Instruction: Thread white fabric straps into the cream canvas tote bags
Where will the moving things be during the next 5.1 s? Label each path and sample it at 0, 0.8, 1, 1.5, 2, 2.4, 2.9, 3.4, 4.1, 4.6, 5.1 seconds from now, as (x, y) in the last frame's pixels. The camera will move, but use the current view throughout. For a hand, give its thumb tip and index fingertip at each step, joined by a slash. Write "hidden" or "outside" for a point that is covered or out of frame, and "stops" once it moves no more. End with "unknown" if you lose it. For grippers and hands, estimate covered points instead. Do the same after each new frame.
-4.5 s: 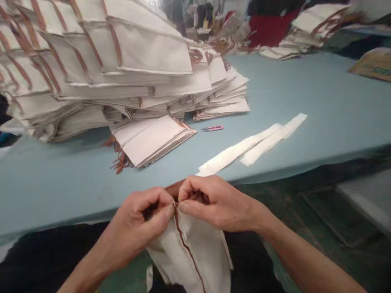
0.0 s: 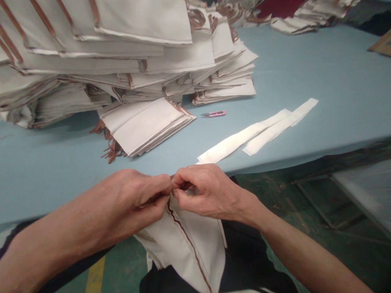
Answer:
cream canvas tote bag with brown trim: (185, 238) (180, 245) (180, 247) (186, 237) (187, 229) (187, 224) (183, 220) (183, 224) (193, 217) (187, 209) (186, 209)
right hand: (180, 191)/(179, 196) (170, 201)/(170, 204) (170, 202)/(167, 204) (174, 199)/(176, 205) (177, 201)/(182, 205) (184, 198)/(183, 203) (186, 197)/(187, 202) (187, 197)/(187, 207) (179, 197)/(195, 206) (186, 199)/(204, 211) (198, 203)/(201, 214)

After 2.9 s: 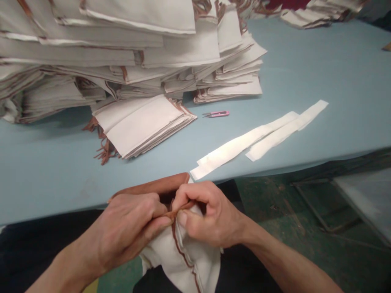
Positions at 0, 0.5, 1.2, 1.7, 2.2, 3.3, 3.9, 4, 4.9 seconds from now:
cream canvas tote bag with brown trim: (178, 244) (178, 250) (190, 239) (184, 227) (182, 229) (183, 253) (190, 242) (189, 242) (168, 254)
left hand: (161, 215)/(158, 228) (166, 219)/(166, 233) (180, 215)/(174, 229) (180, 217)/(167, 240) (175, 210)/(170, 232) (132, 218)/(150, 242) (162, 219)/(155, 236) (159, 222)/(153, 240) (155, 257)/(152, 226)
right hand: (183, 217)/(183, 224) (184, 216)/(183, 228) (175, 218)/(193, 223) (183, 218)/(203, 230) (196, 224)/(199, 236) (204, 217)/(222, 230) (206, 207)/(224, 218) (206, 209)/(225, 221) (170, 266)/(191, 257)

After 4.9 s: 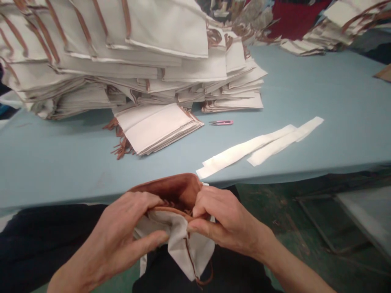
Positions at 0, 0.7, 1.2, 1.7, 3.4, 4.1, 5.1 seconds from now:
cream canvas tote bag with brown trim: (180, 228) (172, 218) (160, 218) (172, 229) (210, 245) (204, 191) (209, 200)
left hand: (168, 233)/(165, 209) (154, 231)/(144, 245) (209, 221)/(211, 220) (193, 194)/(184, 195) (188, 224)/(177, 252) (201, 197)/(201, 202) (195, 190)/(195, 205)
right hand: (186, 227)/(200, 230) (184, 209)/(186, 191) (185, 204)/(185, 216) (197, 195)/(191, 203) (217, 204)/(210, 204) (236, 207)/(224, 200) (216, 180)/(215, 178)

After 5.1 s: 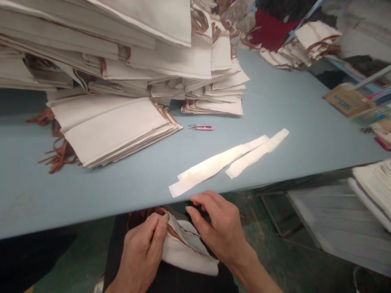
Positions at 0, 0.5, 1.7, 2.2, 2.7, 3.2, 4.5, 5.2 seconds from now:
cream canvas tote bag with brown trim: (178, 243) (173, 246) (189, 236) stops
white fabric strap: (220, 162) (215, 164) (223, 160) (222, 162) (222, 162) (224, 162) (229, 152) (317, 134)
left hand: (163, 220)/(162, 240) (153, 226)/(154, 246) (192, 190)/(189, 206) (188, 196)/(183, 211) (186, 197)/(183, 209) (182, 209)/(180, 196) (175, 203)/(179, 186) (177, 206)/(177, 183)
right hand: (189, 206)/(189, 204) (178, 190)/(180, 197) (193, 185)/(197, 197) (195, 192)/(196, 198) (198, 188)/(198, 193) (197, 185)/(199, 190) (290, 111)/(283, 114) (341, 110)/(340, 125)

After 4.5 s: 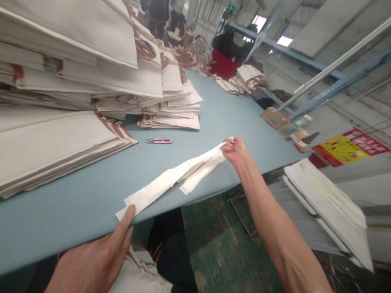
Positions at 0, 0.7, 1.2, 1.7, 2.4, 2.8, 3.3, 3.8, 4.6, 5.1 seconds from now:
cream canvas tote bag with brown trim: (139, 270) (139, 270) (139, 270) (139, 270) (139, 270) (139, 270) outside outside outside outside
white fabric strap: (192, 164) (247, 146) hidden (144, 261) (121, 267) (137, 240) (111, 284) (124, 269) outside outside
left hand: (119, 231)/(129, 209) (120, 235)/(123, 207) outside (126, 255)/(149, 246) (124, 290)/outside (92, 282)/(108, 278) outside outside outside outside
right hand: (231, 128)/(226, 131) (249, 130)/(251, 141) unknown

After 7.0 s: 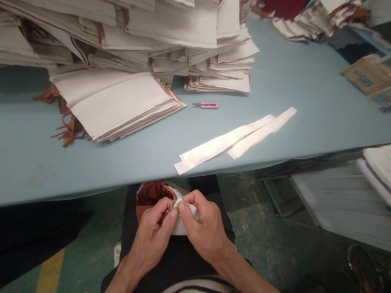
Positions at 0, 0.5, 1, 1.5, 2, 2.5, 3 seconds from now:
white fabric strap: (183, 208) (184, 208) (183, 208) (189, 214) (184, 213) (180, 212) (178, 210)
left hand: (176, 207)/(175, 223) (178, 206)/(174, 224) (179, 207)/(177, 224) (181, 212)/(181, 227) (178, 202)/(177, 218) (177, 201)/(174, 214) (179, 206)/(177, 215)

